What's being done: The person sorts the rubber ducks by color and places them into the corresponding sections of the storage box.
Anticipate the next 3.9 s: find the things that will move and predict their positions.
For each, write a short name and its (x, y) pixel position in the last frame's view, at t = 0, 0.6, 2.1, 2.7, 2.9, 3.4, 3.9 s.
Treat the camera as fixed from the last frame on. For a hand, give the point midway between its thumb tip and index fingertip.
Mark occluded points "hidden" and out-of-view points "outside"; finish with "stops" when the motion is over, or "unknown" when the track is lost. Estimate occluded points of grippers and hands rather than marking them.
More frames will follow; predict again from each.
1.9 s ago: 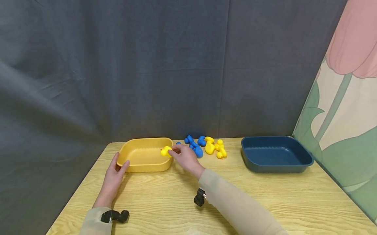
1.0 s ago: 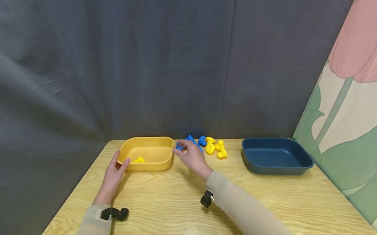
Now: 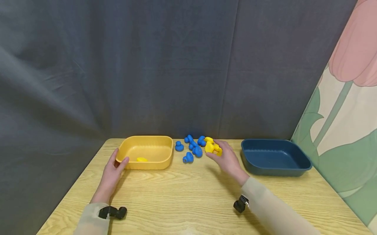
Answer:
yellow rubber duck: (220, 153) (220, 153) (222, 152) (222, 152) (222, 152) (215, 150) (196, 142)
right hand: (215, 146) (225, 150) (226, 154) (226, 154) (226, 154) (220, 151) (200, 144)

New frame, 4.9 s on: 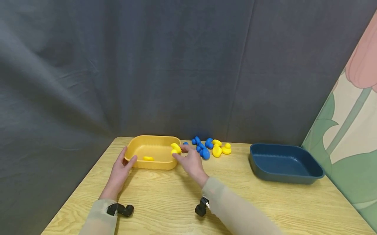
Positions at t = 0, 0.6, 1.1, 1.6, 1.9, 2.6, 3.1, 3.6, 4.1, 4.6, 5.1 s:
yellow rubber duck: (176, 149) (174, 151) (168, 147) stops
yellow rubber duck: (217, 151) (217, 151) (217, 151) (217, 151) (217, 151) (217, 151) (217, 149) (216, 154) (216, 155) (214, 153) (203, 149)
right hand: (180, 150) (177, 152) (184, 148) (204, 143) (214, 144) (222, 148) (221, 150) (220, 152) (221, 153) (219, 152) (207, 146)

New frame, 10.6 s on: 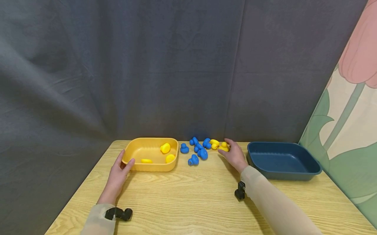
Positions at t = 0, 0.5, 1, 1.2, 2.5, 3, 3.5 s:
yellow rubber duck: (224, 147) (224, 148) (224, 150) (224, 150) (219, 147) (202, 144) (188, 145)
right hand: (227, 145) (227, 147) (227, 149) (228, 150) (222, 147) (206, 144) (191, 144)

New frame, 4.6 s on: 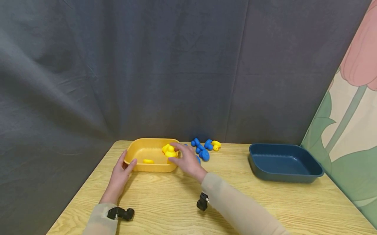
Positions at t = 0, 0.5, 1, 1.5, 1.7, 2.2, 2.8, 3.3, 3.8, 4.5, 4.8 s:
right hand: (173, 152) (175, 150) (187, 145) (206, 140) (212, 139) (220, 141) (220, 144) (219, 145) (219, 147) (222, 149) (223, 146)

